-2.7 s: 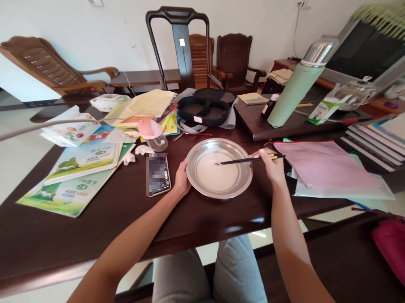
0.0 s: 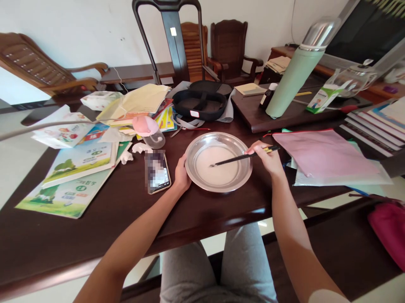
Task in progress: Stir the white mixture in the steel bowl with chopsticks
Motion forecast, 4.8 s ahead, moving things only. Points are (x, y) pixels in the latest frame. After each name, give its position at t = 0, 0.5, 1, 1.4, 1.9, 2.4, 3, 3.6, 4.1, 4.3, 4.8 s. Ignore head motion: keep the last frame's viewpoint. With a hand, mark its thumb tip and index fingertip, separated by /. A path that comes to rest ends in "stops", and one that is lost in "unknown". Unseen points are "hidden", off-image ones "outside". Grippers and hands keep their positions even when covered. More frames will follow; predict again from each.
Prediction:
pair of black chopsticks: (246, 157) (245, 157) (246, 156) (245, 158) (244, 158) (245, 156) (253, 153) (248, 159) (247, 159) (253, 153) (256, 153)
right hand: (254, 146)/(253, 156) (253, 147)/(250, 157) (253, 146)/(252, 156) (254, 147)/(251, 157) (252, 149)/(249, 158) (253, 148)/(251, 158) (261, 140)/(256, 153) (256, 144)/(254, 157) (255, 146)/(252, 158) (260, 140)/(256, 152) (264, 138)/(259, 151)

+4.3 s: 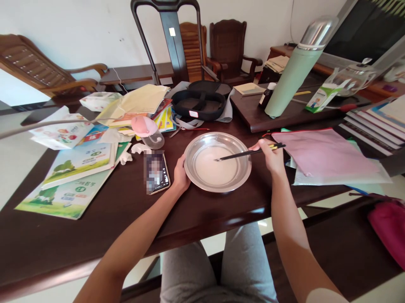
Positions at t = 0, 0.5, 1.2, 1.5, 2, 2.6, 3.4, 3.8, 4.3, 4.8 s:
pair of black chopsticks: (251, 152) (255, 152) (243, 158) (254, 156) (253, 157) (244, 158) (251, 158) (257, 154) (256, 155) (252, 158)
right hand: (259, 140)/(255, 152) (262, 138)/(257, 151) (251, 146)/(250, 157) (262, 139)/(258, 154) (261, 140)/(256, 155) (250, 148)/(248, 157) (258, 141)/(254, 155) (265, 137)/(259, 153) (264, 138)/(259, 153) (259, 141)/(256, 155)

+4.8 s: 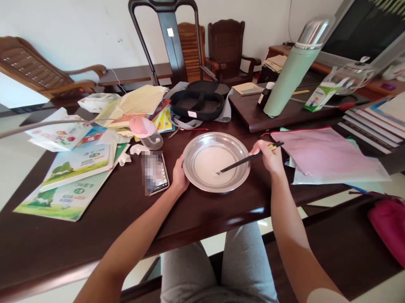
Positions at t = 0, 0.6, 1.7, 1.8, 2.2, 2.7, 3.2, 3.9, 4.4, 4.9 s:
pair of black chopsticks: (251, 157) (241, 158) (254, 153) (254, 156) (257, 153) (256, 155) (254, 156) (246, 153) (249, 152) (253, 152)
right hand: (258, 141)/(255, 155) (247, 148)/(246, 157) (263, 137)/(257, 151) (261, 139)/(256, 153) (265, 136)/(260, 151) (263, 137)/(258, 152) (261, 138)/(257, 153) (253, 142)/(251, 153) (257, 139)/(253, 151) (260, 138)/(256, 151)

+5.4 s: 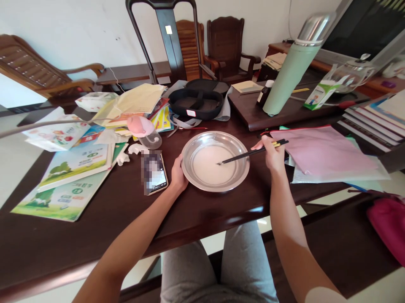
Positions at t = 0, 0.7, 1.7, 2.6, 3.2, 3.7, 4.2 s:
pair of black chopsticks: (254, 151) (243, 156) (245, 152) (245, 158) stops
left hand: (183, 152)/(186, 157) (184, 151)/(186, 158) (184, 151)/(186, 157) (184, 151)/(187, 157) (183, 151)/(186, 157) (182, 150)/(186, 157) (191, 154)/(192, 148)
right hand: (261, 136)/(256, 151) (250, 144)/(248, 155) (252, 141)/(250, 152) (252, 144)/(249, 156) (249, 149)/(245, 158) (250, 146)/(246, 156) (250, 145)/(246, 156)

